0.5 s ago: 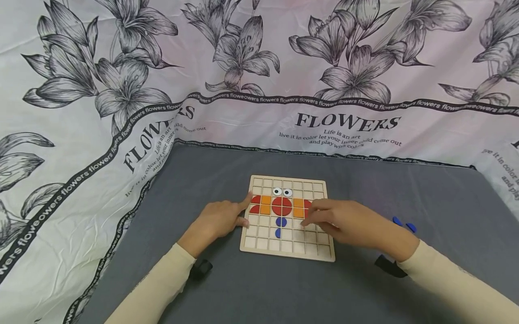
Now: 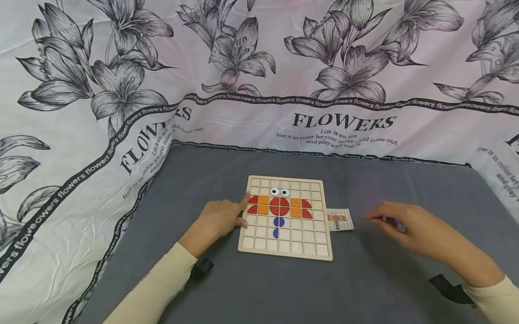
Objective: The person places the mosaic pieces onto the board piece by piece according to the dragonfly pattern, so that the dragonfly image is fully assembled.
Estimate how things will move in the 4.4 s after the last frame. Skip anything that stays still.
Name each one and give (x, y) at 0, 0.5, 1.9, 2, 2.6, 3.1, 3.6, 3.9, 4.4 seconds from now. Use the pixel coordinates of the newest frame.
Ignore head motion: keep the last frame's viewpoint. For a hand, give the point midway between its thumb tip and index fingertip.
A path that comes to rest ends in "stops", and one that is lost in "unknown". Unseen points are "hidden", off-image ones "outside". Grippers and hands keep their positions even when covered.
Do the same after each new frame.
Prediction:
blue semicircle mosaic piece: (407, 225) (407, 225) hidden hidden hidden hidden hidden (372, 223) (329, 221)
right hand: (372, 221) (416, 238) (413, 228) (414, 229) (415, 229) (416, 227) (390, 223) (369, 224) (332, 224)

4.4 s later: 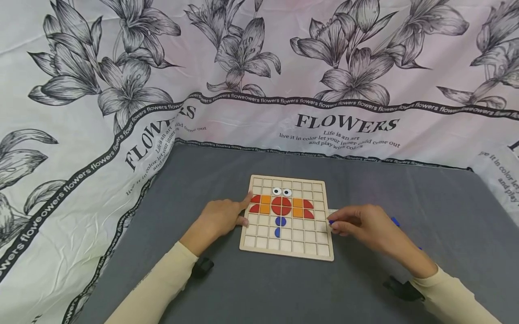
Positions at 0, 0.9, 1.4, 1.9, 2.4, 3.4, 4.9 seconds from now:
blue semicircle mosaic piece: (331, 221) (287, 227) hidden hidden hidden hidden (283, 233)
right hand: (334, 225) (292, 228) (286, 229) (286, 231) (282, 231) (283, 229) (421, 230)

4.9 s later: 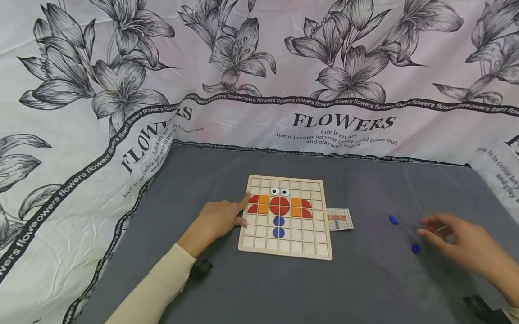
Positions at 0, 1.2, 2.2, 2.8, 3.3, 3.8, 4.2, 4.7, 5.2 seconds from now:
blue semicircle mosaic piece: (415, 248) (415, 250) (418, 244) (386, 230) (336, 233) (290, 241) (276, 243) stops
right hand: (419, 227) (417, 250) (420, 247) (391, 233) (339, 233) (294, 242) (279, 243) stops

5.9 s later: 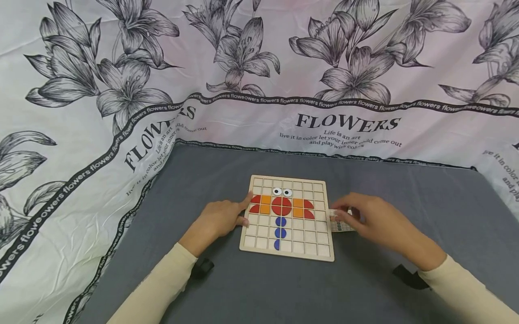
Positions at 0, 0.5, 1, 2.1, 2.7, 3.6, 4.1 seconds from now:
blue semicircle mosaic piece: (396, 221) (396, 221) (397, 222) (396, 223) (352, 223) (295, 241) (283, 243)
right hand: (337, 212) (394, 217) (397, 222) (398, 222) (352, 227) (299, 244) (287, 245)

